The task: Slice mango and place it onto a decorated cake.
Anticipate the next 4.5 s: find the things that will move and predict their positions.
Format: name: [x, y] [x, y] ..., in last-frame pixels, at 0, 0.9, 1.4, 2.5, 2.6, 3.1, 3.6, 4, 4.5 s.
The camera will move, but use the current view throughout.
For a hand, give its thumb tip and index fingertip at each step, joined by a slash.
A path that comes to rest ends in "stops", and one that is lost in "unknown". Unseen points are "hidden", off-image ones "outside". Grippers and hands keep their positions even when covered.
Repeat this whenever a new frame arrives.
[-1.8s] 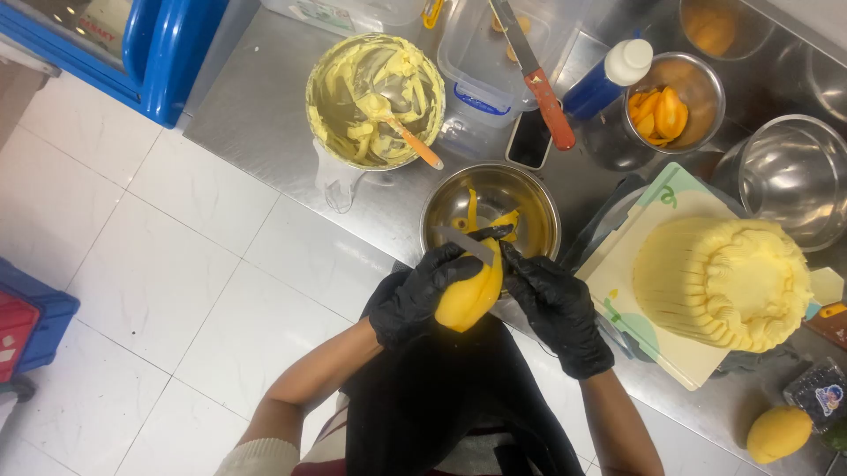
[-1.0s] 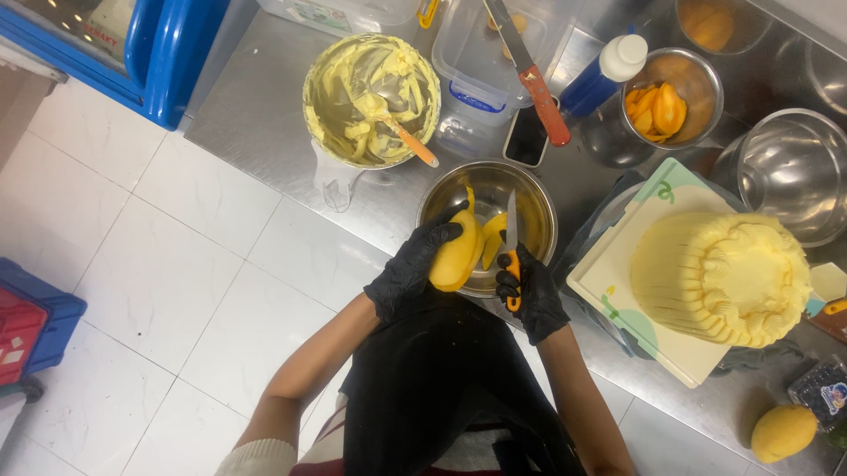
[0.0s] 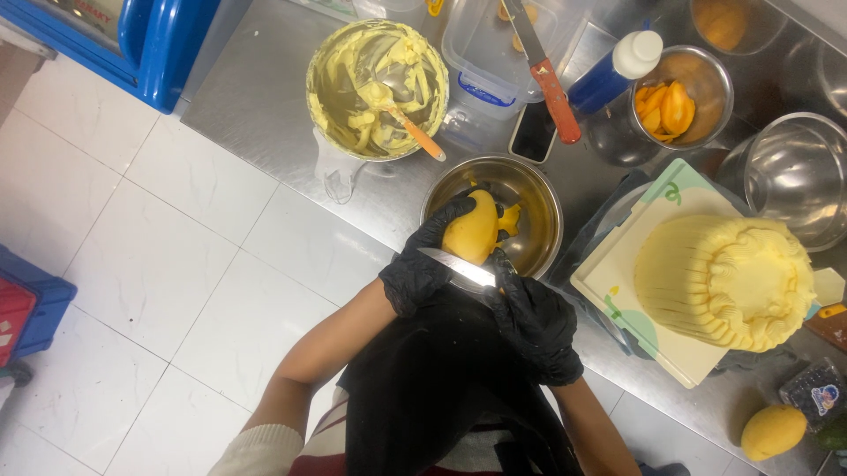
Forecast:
yellow mango: [471, 229] [474, 246] [474, 281] [461, 222] [463, 223] [472, 240] [471, 257] [473, 285] [461, 251]
small orange-handled knife: [487, 279] [494, 254] [510, 254] [482, 280] [484, 279] [484, 271] [491, 265] [508, 254] [500, 266]
left hand: [468, 201]/[491, 196] [477, 227]/[494, 193] [483, 271]/[505, 244] [453, 187]/[473, 172] [457, 188]/[478, 175] [470, 214]/[485, 200] [475, 227]/[495, 214] [485, 255]/[503, 252] [457, 215]/[482, 208]
right hand: [492, 293]/[500, 267] [505, 275]/[513, 244] [523, 282]/[523, 240] [486, 296]/[497, 266] [487, 294]/[500, 267] [495, 288]/[502, 260] [501, 286]/[512, 257] [516, 277]/[517, 242] [504, 252]/[492, 262]

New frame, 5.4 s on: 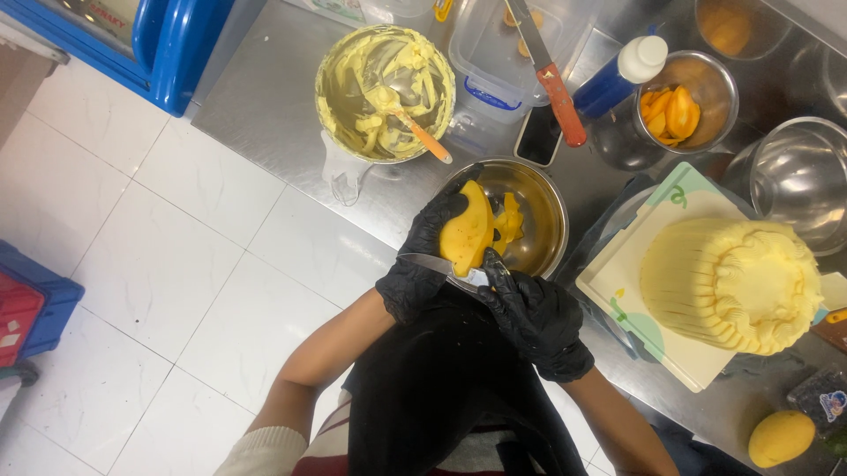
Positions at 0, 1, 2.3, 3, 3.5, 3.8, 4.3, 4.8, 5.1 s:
yellow mango: [467, 231] [477, 273] [457, 235] [476, 245] [474, 264] [474, 279] [480, 292] [434, 244] [452, 238]
small orange-handled knife: [474, 276] [498, 251] [474, 289] [480, 289] [483, 284] [491, 270] [501, 246] [512, 246] [474, 290]
left hand: [460, 200]/[479, 174] [471, 251]/[498, 229] [452, 205]/[482, 192] [477, 222]/[495, 192] [480, 238]/[502, 204] [469, 248]/[501, 221] [469, 270]/[492, 244] [429, 211]/[458, 198] [452, 194]/[476, 181]
right hand: [486, 293]/[494, 263] [516, 283]/[519, 244] [474, 309]/[485, 268] [489, 307]/[496, 271] [492, 306]/[499, 261] [506, 298]/[512, 255] [512, 275]/[510, 237] [515, 263]/[517, 231] [476, 304]/[487, 267]

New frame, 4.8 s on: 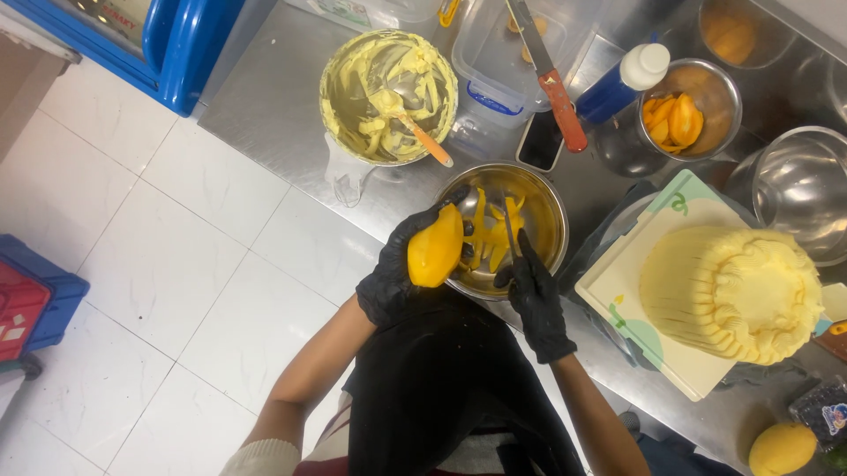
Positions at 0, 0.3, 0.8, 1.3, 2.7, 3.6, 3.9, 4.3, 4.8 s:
yellow mango: [435, 247] [453, 241] [463, 259] [468, 287] [467, 226] [467, 237] [463, 240] [471, 257] [474, 265]
small orange-handled knife: [513, 249] [475, 293] [476, 289] [500, 259] [491, 284] [487, 279] [491, 281] [502, 268] [498, 253]
left hand: [430, 214]/[459, 201] [453, 197]/[477, 184] [468, 221]/[495, 198] [473, 244]/[505, 229] [464, 188]/[495, 186] [455, 193]/[483, 187] [455, 194]/[486, 191] [466, 204]/[502, 205] [464, 212]/[502, 214]
right hand: [516, 265]/[519, 234] [478, 306]/[488, 269] [483, 304]/[488, 261] [509, 286]/[512, 240] [498, 302]/[505, 271] [497, 297]/[505, 268] [499, 296]/[504, 267] [517, 295]/[520, 264] [513, 276]/[519, 254]

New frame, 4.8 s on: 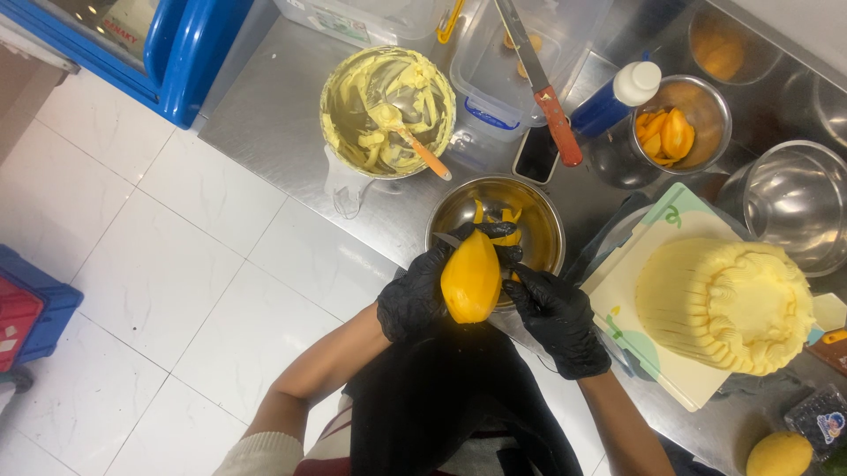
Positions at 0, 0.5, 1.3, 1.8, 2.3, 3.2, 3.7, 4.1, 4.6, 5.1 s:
yellow mango: [471, 278] [472, 280] [500, 236] [512, 245] [507, 242] [504, 223] [503, 229] [501, 242] [504, 263] [498, 277]
small orange-handled knife: [495, 266] [506, 258] [564, 249] [556, 257] [564, 266] [521, 288] [521, 287] [515, 292] [516, 299] [521, 293]
left hand: [462, 226]/[500, 228] [461, 234]/[498, 240] [498, 225]/[497, 218] [514, 238]/[515, 234] [510, 212]/[528, 220] [496, 183]/[524, 188] [498, 186]/[523, 191] [503, 189]/[530, 199] [507, 207]/[521, 217] [504, 227]/[517, 234]
right hand: [509, 289]/[516, 267] [511, 280]/[518, 252] [560, 266]/[574, 251] [551, 275]/[557, 262] [552, 279]/[545, 274] [516, 300]/[532, 268] [517, 303]/[530, 281] [515, 309]/[527, 286] [516, 317]/[529, 290] [523, 315]/[533, 287]

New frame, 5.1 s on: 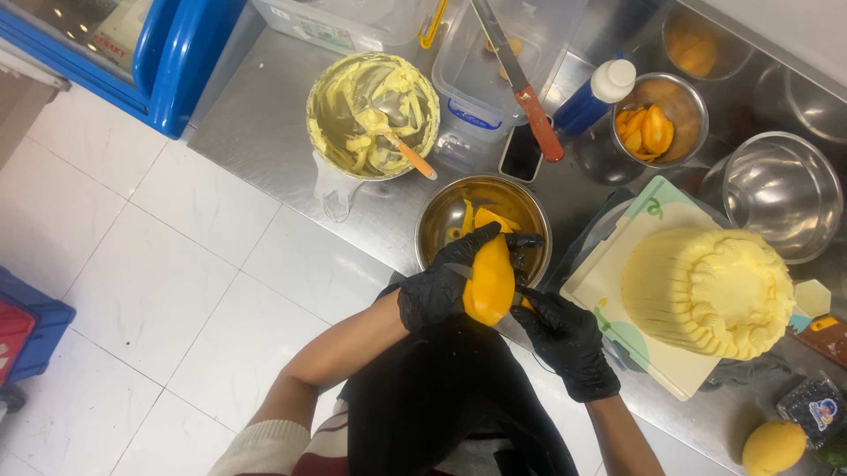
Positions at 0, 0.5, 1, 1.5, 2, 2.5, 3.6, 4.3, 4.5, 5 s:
yellow mango: [490, 280] [487, 282] [488, 275] [484, 262] [495, 239] [493, 231] [501, 242] [497, 248] [486, 246] [499, 259]
small orange-handled knife: [512, 295] [519, 281] [518, 270] [541, 254] [540, 261] [503, 289] [511, 283] [507, 280] [518, 280] [502, 284]
left hand: [493, 230]/[506, 237] [487, 227]/[526, 246] [483, 225]/[518, 236] [488, 224]/[507, 225] [493, 207]/[490, 201] [494, 195]/[504, 198] [502, 223]/[509, 207] [513, 265]/[507, 212] [484, 212]/[493, 201] [500, 237]/[510, 226]
right hand: [515, 316]/[524, 289] [519, 302]/[531, 273] [519, 289]/[531, 263] [538, 267]/[557, 248] [536, 278]/[549, 261] [500, 304]/[513, 274] [513, 300]/[523, 271] [511, 299]/[521, 271] [520, 294]/[530, 264] [511, 302]/[519, 275]

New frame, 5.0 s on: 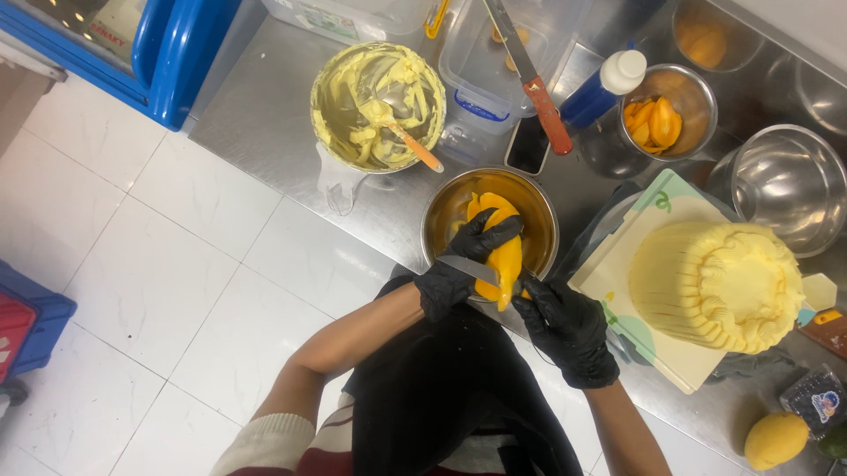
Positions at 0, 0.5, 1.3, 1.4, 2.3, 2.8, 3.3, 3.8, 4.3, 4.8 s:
yellow mango: [504, 257] [493, 261] [487, 267] [493, 268] [491, 257] [496, 234] [484, 224] [499, 205] [506, 215] [509, 233]
small orange-handled knife: [508, 283] [516, 283] [515, 275] [509, 270] [527, 249] [544, 238] [551, 236] [519, 275] [518, 279] [513, 264]
left hand: [506, 234]/[515, 222] [500, 223]/[508, 221] [491, 227]/[503, 224] [500, 233]/[511, 227] [490, 217]/[509, 224] [497, 197]/[511, 208] [506, 228]/[510, 195] [494, 167]/[512, 185] [505, 177]/[514, 191] [503, 202]/[516, 196]
right hand: [517, 301]/[526, 274] [522, 298]/[528, 267] [523, 293]/[528, 263] [519, 289]/[523, 259] [534, 270]/[538, 245] [540, 252]/[549, 233] [545, 255]/[559, 234] [517, 291]/[530, 260] [516, 296]/[526, 266] [514, 281]/[529, 257]

